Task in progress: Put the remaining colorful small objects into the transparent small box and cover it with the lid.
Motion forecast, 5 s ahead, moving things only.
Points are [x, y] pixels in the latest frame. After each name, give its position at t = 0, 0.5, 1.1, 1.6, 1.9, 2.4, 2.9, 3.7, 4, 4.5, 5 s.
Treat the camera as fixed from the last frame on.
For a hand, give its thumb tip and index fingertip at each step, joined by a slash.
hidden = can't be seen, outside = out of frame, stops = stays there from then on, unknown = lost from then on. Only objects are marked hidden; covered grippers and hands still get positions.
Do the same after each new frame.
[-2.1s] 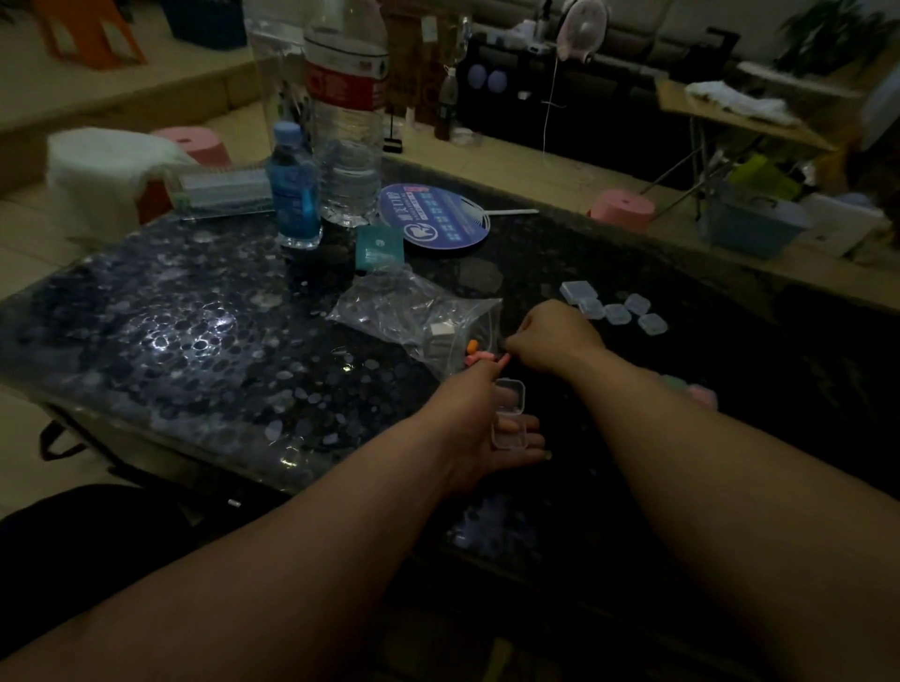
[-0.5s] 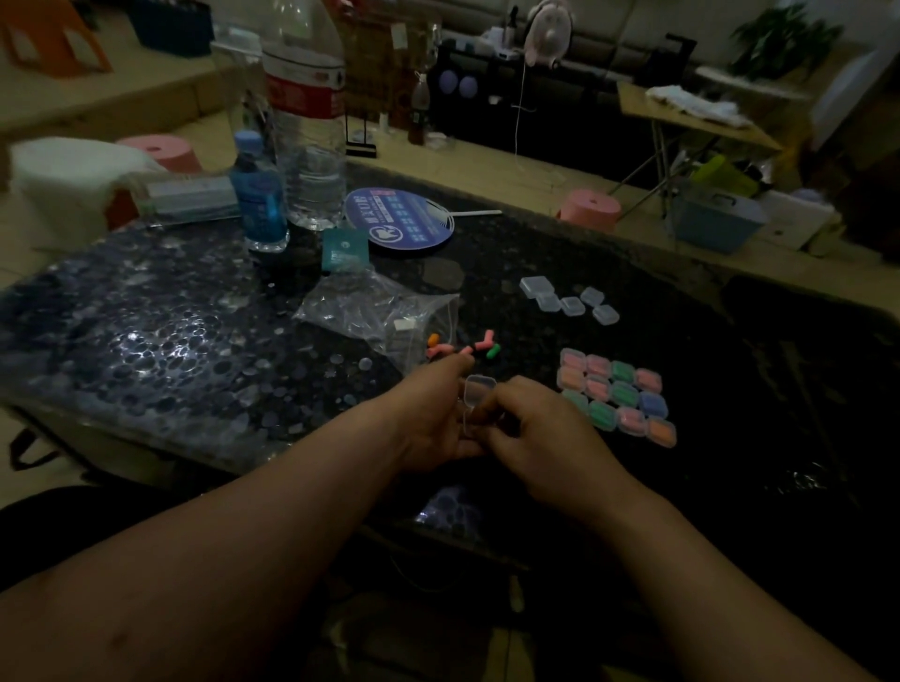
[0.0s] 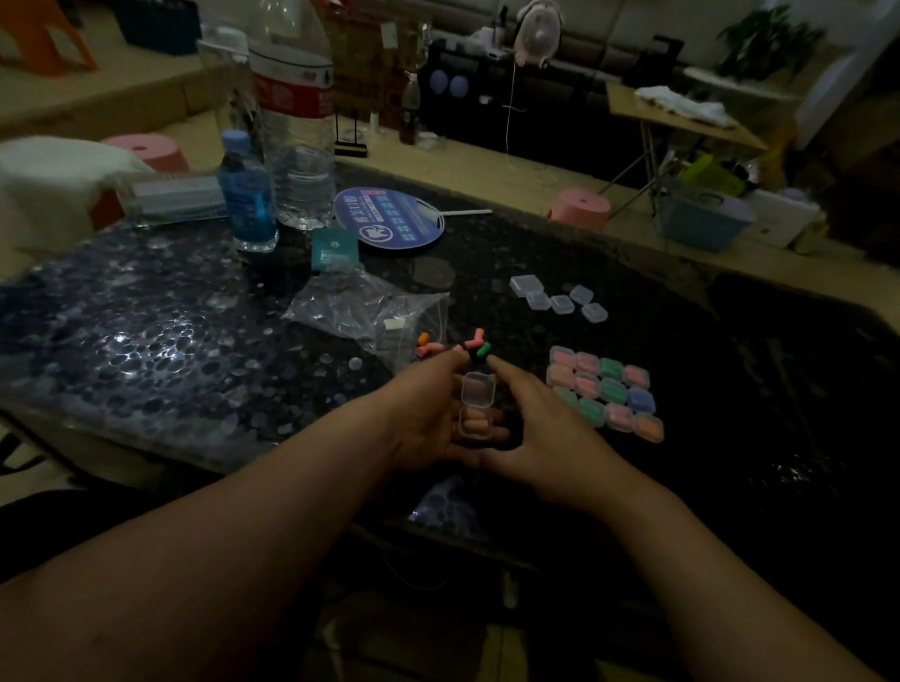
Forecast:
small clear plastic box: [477, 412] [472, 413] [490, 417] [498, 403] [548, 407] [603, 439] stops
small clear plastic box: [595, 312] [595, 312] [595, 312] [595, 312] [595, 312] [595, 312] [595, 312] [593, 310] [588, 315] [557, 356] [505, 425]
peach foam earplug: [477, 425] [472, 417] hidden hidden hidden hidden [600, 440] stops
left hand: [467, 355]/[495, 394] [467, 372]/[500, 393] [492, 413]/[511, 408] [500, 403]/[516, 402] [555, 402]/[562, 406] [536, 385]/[544, 395] [532, 368]/[542, 383] [517, 305]/[527, 301] [527, 322]/[534, 324] [542, 355]/[533, 352] [506, 435]/[505, 421]
right hand: [460, 452]/[486, 356] [472, 434]/[486, 414] [477, 425]/[482, 393] [484, 420]/[494, 390] [538, 412]/[543, 401] [605, 446]/[627, 453] [612, 411]/[631, 425] [593, 305]/[599, 308] [588, 316]/[597, 311] [577, 329]/[578, 319] [504, 417]/[500, 419]

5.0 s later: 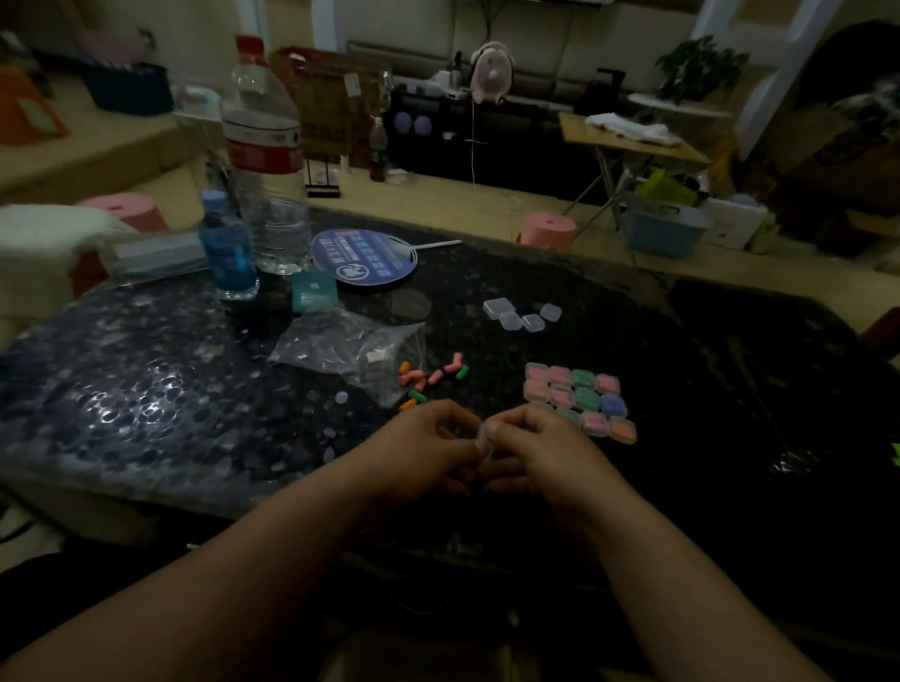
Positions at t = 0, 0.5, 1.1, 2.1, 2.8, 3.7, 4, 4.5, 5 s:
small clear plastic box: [484, 442] [471, 431] [485, 429] [405, 427] [416, 429] [427, 440] [398, 441] [370, 430] [386, 429]
green foam earplug: [461, 371] [461, 371] [461, 371] [461, 371] [481, 390] [430, 445] [401, 445] [375, 433] [388, 434]
green foam earplug: [418, 397] [418, 397] [418, 397] [418, 397] [418, 397] [418, 397] [418, 397] [415, 396] [457, 400]
left hand: [485, 451]/[484, 438] [473, 450]/[478, 426] [470, 434]/[481, 419] [416, 398]/[424, 417] [418, 401]/[442, 411] [429, 414]/[453, 421] [401, 404]/[430, 421] [365, 395]/[402, 409] [384, 395]/[417, 410]
right hand: [482, 434]/[479, 437] [467, 426]/[476, 433] [503, 421]/[494, 420] [466, 387]/[475, 374] [485, 397]/[487, 391] [441, 446]/[436, 442] [453, 403]/[452, 403] [420, 399]/[423, 396] [467, 403]/[466, 396]

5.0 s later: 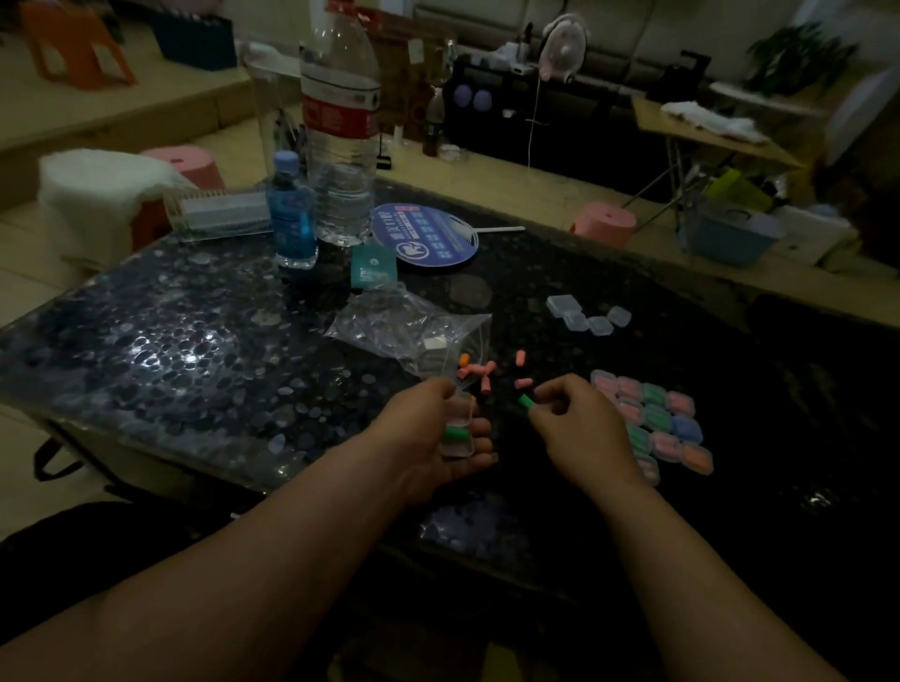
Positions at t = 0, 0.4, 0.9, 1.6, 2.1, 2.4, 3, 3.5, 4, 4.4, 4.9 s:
small clear plastic box: [457, 429] [521, 441] [527, 444] [525, 443] [533, 446] [538, 442] [567, 441] [679, 456] [686, 478] stops
green foam earplug: [456, 433] [520, 447] [528, 450] [525, 448] [533, 443] [538, 440] [614, 447] [679, 453] [685, 474] stops
green foam earplug: [527, 402] [545, 440] [532, 460] [526, 461] [534, 452] [539, 446] [617, 454] [683, 461] [689, 482] stops
left hand: [454, 390]/[485, 409] [515, 404]/[540, 422] [524, 406]/[554, 419] [525, 400]/[561, 420] [534, 436]/[549, 437] [538, 429]/[563, 433] [559, 431]/[579, 434] [623, 417]/[639, 425] [612, 419]/[623, 424] [601, 410]/[620, 419] [558, 348]/[576, 356]
right hand: [536, 407]/[536, 399] [556, 445]/[552, 442] [542, 460]/[535, 446] [520, 474]/[524, 411] [526, 460]/[553, 444] [529, 455]/[537, 401] [554, 439]/[578, 439] [670, 456]/[699, 461] [674, 485]/[712, 495] [682, 468]/[715, 492] [648, 376]/[650, 396]

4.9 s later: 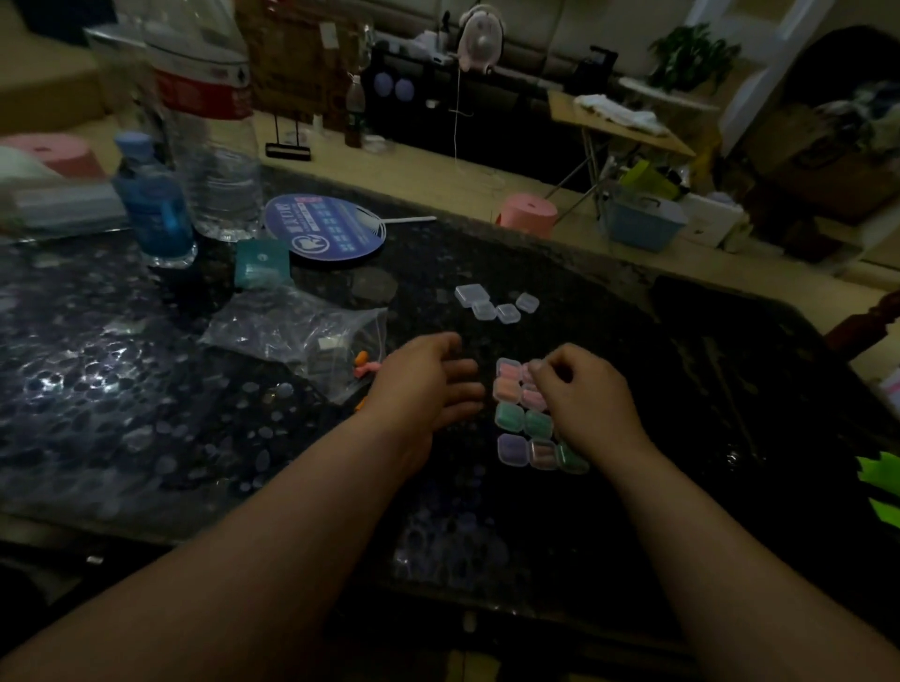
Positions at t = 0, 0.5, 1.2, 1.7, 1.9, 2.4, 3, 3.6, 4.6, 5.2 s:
small clear plastic box: [508, 314] [508, 310] [491, 350] [426, 411] [434, 408] [439, 424] [434, 426] [442, 419] [384, 445] [340, 415]
left hand: [439, 339]/[461, 345] [418, 319]/[426, 321] [435, 374]/[445, 380] [430, 398]/[431, 396] [438, 403]/[444, 391] [439, 434]/[448, 412] [435, 443]/[446, 419] [420, 420]/[435, 400] [388, 395]/[407, 432] [329, 373]/[359, 386]
right hand: [535, 361]/[537, 380] [506, 323]/[509, 296] [484, 342]/[482, 339] [439, 410]/[434, 377] [446, 397]/[436, 397] [442, 407]/[427, 423] [429, 419]/[435, 409] [471, 396]/[457, 393] [415, 392]/[400, 391] [435, 344]/[436, 338]

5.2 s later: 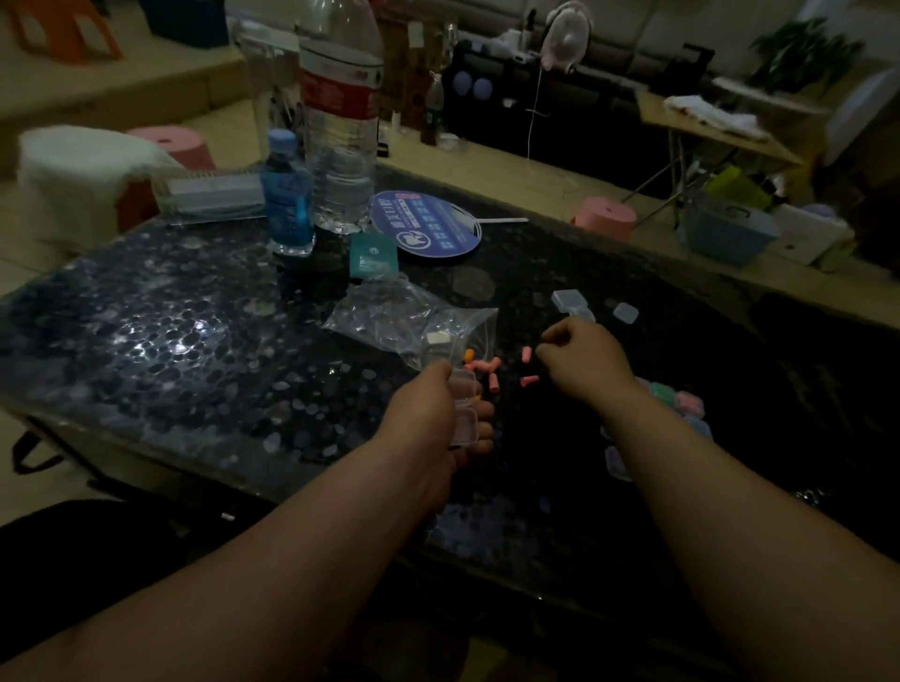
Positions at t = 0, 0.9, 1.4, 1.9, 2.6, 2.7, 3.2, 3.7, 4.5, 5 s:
small clear plastic box: [463, 412] [494, 431] [490, 427] [434, 391] [490, 409] [504, 418] [519, 427] [521, 428] [546, 436] [573, 437]
pink foam earplug: [526, 354] [522, 423] [490, 435] [433, 404] [486, 421] [500, 426] [511, 437] [520, 434] [546, 433] [595, 439]
pink foam earplug: [494, 381] [494, 381] [494, 381] [497, 383] [548, 392] [539, 416] [535, 435] [528, 447] [551, 442] [601, 448]
left hand: [452, 370]/[479, 385] [493, 390]/[513, 395] [492, 385]/[513, 392] [414, 345]/[449, 371] [491, 361]/[510, 375] [508, 368]/[518, 383] [514, 385]/[535, 384] [521, 383]/[545, 389] [549, 423]/[556, 393] [569, 434]/[587, 436]
right hand: [541, 348]/[540, 343] [521, 425]/[532, 423] [506, 428]/[509, 414] [499, 382]/[509, 391] [547, 390]/[558, 396] [538, 416]/[546, 418] [532, 435]/[541, 433] [541, 436]/[539, 424] [534, 446]/[560, 432] [552, 443]/[564, 390]

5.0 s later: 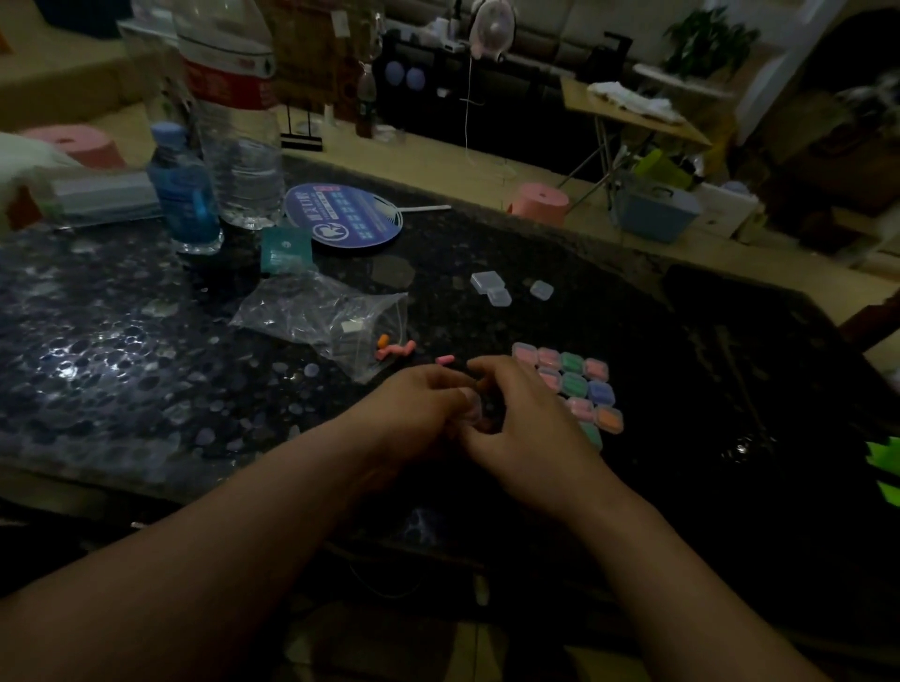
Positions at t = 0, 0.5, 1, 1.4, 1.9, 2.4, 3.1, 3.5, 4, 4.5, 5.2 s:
small clear plastic box: [474, 408] [526, 399] [585, 415] [631, 448] stops
small clear plastic box: [541, 290] [541, 290] [541, 290] [541, 290] [541, 290] [543, 288] [536, 352] [509, 369] [474, 390] [486, 396] [482, 401]
pink foam earplug: [495, 408] [540, 409] [586, 410] [629, 444] [626, 443] [623, 443] [623, 443] [623, 443] [623, 443] hidden hidden
pink foam earplug: [496, 415] [541, 415] [587, 416] [631, 451] [628, 451] [624, 452] [624, 452] [624, 452] [624, 452] hidden hidden
left hand: [471, 405]/[488, 405] [524, 400]/[540, 400] [559, 397]/[572, 401] [541, 370]/[553, 377] [482, 315]/[505, 324] [449, 269]/[458, 251] [508, 367]/[505, 339] [466, 411]/[476, 383] [473, 403]/[477, 391] [497, 402]/[506, 383] [487, 413]/[497, 402]
right hand: [451, 414]/[463, 364] [518, 404]/[528, 405] [578, 413]/[598, 417] [621, 444]/[649, 459] [603, 374]/[608, 379] [547, 299]/[538, 271] [524, 348]/[527, 337] [455, 380]/[461, 383] [476, 378]/[479, 389] [488, 387]/[488, 388] [476, 392]/[486, 392]

